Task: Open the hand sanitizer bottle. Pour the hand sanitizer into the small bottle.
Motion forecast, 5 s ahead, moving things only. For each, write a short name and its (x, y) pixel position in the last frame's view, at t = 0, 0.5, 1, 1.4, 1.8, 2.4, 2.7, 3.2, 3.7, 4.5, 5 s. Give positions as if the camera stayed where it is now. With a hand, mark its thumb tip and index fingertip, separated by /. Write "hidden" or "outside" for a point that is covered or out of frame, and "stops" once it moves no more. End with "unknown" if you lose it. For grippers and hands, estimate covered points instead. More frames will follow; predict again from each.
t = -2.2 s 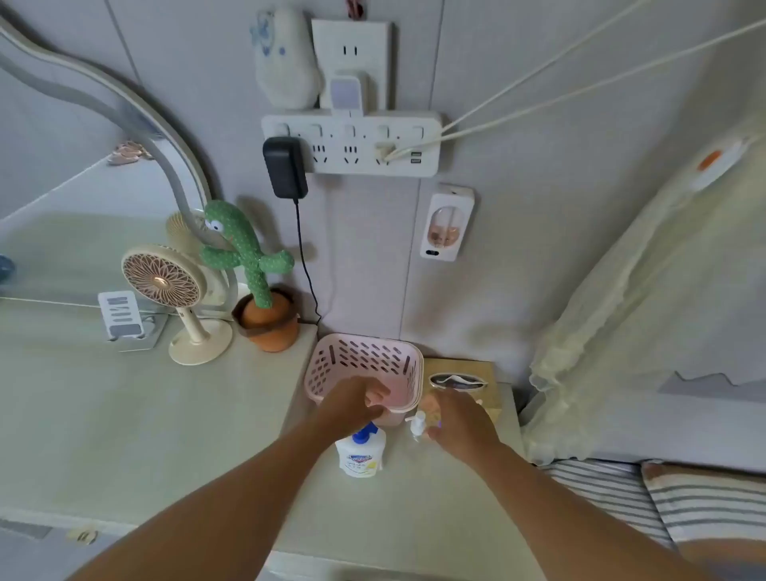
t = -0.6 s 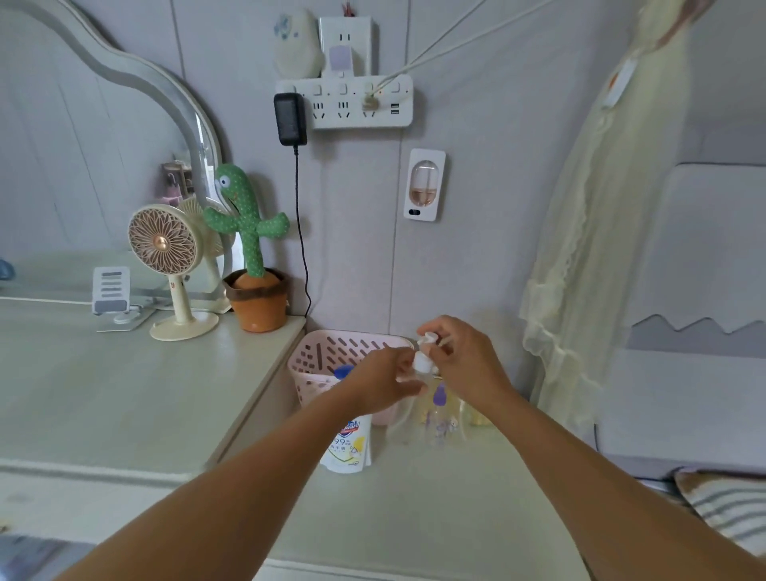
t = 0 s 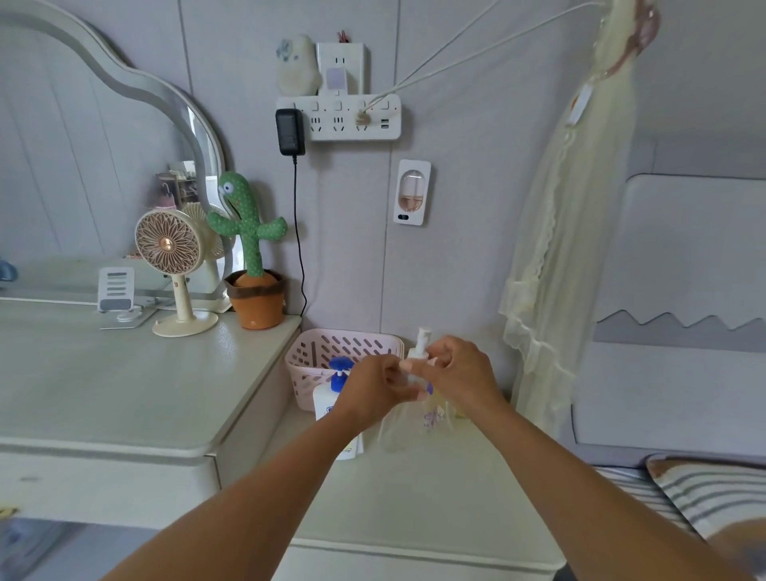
small clear plastic bottle: (399, 419) (393, 444) (390, 452) (387, 463) (395, 461) (391, 460) (391, 461) (382, 462) (386, 451) (384, 441) (394, 431)
white pump cap with tube: (419, 350) (419, 384) (404, 388) (398, 402) (400, 407) (396, 409) (397, 411) (391, 412) (407, 362) (433, 455) (420, 469)
left hand: (425, 392)/(402, 386) (420, 424)/(415, 404) (413, 427)/(397, 418) (412, 441)/(401, 426) (415, 450)/(404, 432) (410, 442)/(400, 428) (408, 446)/(390, 428) (403, 450)/(384, 430) (403, 447)/(386, 430) (396, 435)/(376, 414) (391, 432)/(378, 416)
right hand: (402, 358)/(425, 352) (397, 385)/(420, 382) (405, 389)/(422, 368) (391, 410)/(393, 397) (387, 414)/(396, 403) (386, 415)/(401, 400) (379, 419)/(401, 394) (379, 414)/(396, 404) (403, 347)/(411, 338) (434, 453)/(435, 445) (420, 447)/(422, 434)

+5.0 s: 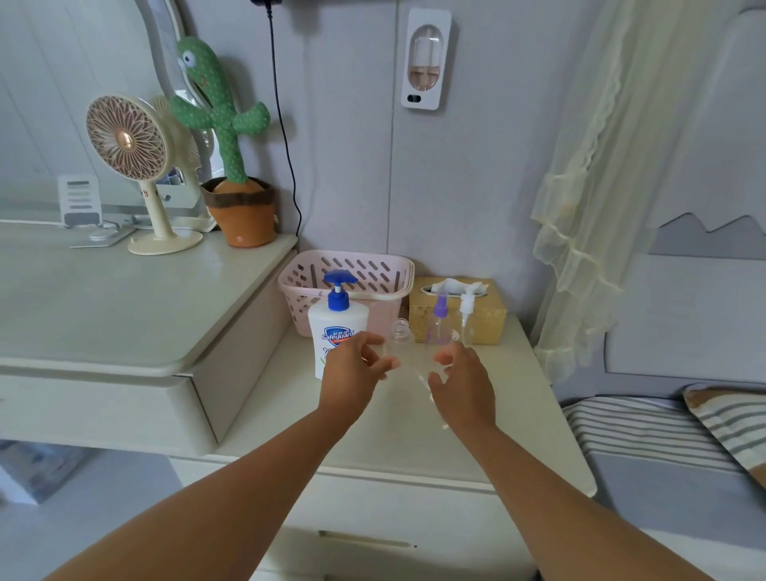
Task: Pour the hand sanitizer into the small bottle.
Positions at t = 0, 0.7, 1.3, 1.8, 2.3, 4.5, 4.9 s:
white hand sanitizer bottle with blue pump: (336, 333) (338, 341) (331, 362) (326, 362) (327, 361) hidden (352, 371)
small clear plastic bottle: (401, 353) hidden hidden (397, 340) (391, 348) (397, 336) (401, 340)
white pump cap with tube: (432, 392) (442, 417) stops
left hand: (398, 354)/(383, 338) (350, 331)/(338, 295) (336, 351)/(327, 314) (329, 352)/(322, 314) (330, 352)/(323, 313) unknown
right hand: (431, 372)/(434, 357) (377, 302)/(377, 288) (327, 316)/(352, 292) (365, 337)/(404, 304) (372, 364)/(391, 338) (390, 354)/(398, 314) (393, 360)/(404, 328)

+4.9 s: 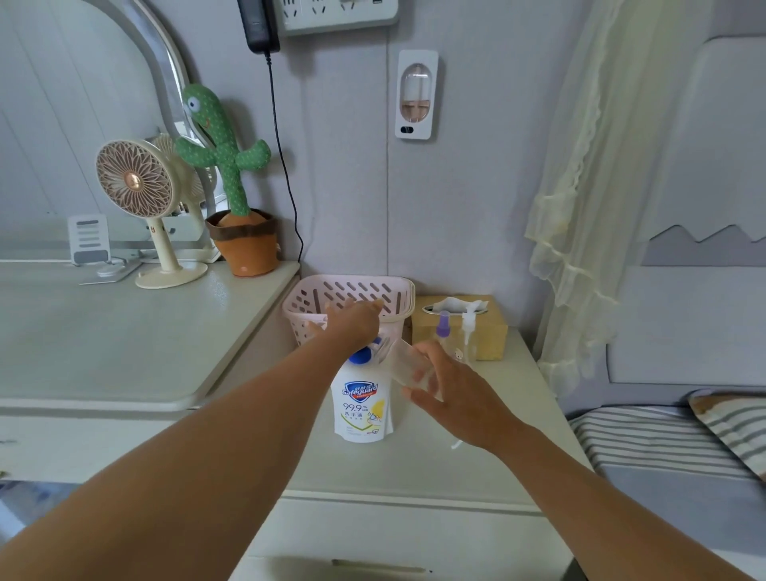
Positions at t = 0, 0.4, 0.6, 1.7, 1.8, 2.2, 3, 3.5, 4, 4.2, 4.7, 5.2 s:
left hand: (362, 319)/(370, 297) (371, 309)/(372, 303) (366, 301)/(373, 292) (375, 306)/(383, 285) (370, 313)/(383, 291) (370, 312)/(385, 287) (383, 299)/(382, 285) (379, 300)/(384, 288) (382, 300)/(382, 288) (373, 312)/(382, 295) (378, 312)/(385, 298) (389, 312)/(384, 298)
right hand: (401, 384)/(409, 351) (404, 385)/(411, 350) (405, 379)/(412, 344) (405, 389)/(409, 351) (403, 394)/(407, 356) (401, 391)/(405, 353) (400, 387)/(404, 347) (400, 387)/(406, 346) (399, 387)/(406, 350) (397, 395)/(405, 360) (402, 398)/(408, 364) (404, 402)/(408, 367)

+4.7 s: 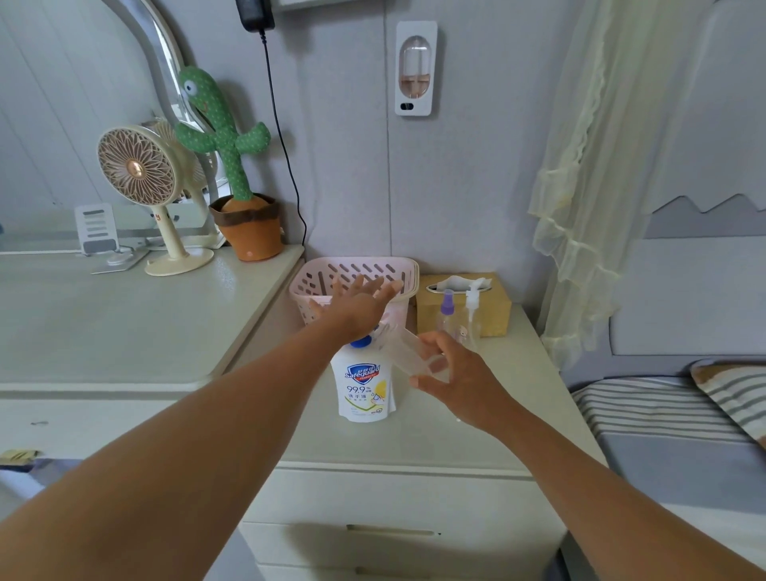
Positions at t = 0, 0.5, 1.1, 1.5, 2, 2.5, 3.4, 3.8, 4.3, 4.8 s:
left hand: (383, 292)/(389, 278) (394, 292)/(389, 279) (393, 288)/(390, 276) (393, 285)/(389, 274) (397, 286)/(390, 276) (396, 286)/(388, 277) (395, 285)/(388, 277) (392, 279)/(388, 269) (398, 277)/(388, 271) (392, 281)/(386, 268)

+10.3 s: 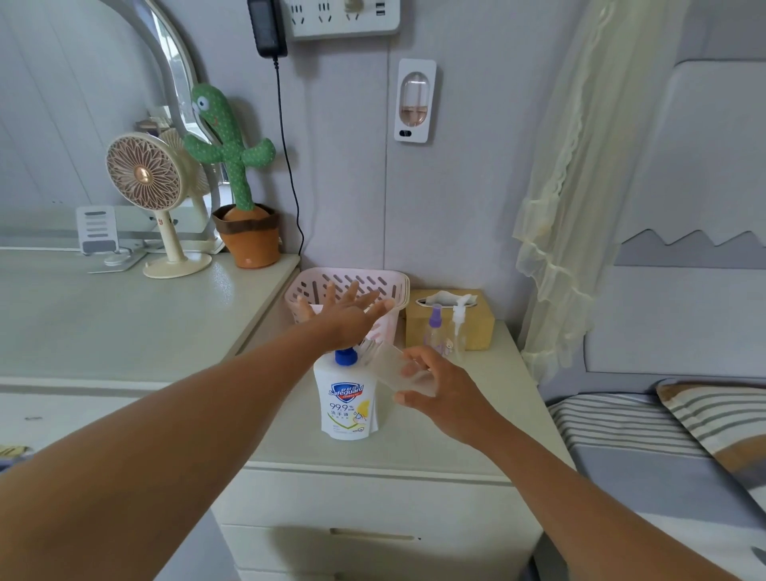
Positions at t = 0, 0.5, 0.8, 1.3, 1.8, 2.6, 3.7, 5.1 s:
left hand: (385, 302)/(379, 289) (386, 305)/(377, 294) (387, 310)/(378, 303) (398, 308)/(380, 307) (388, 313)/(382, 305) (392, 306)/(380, 297) stops

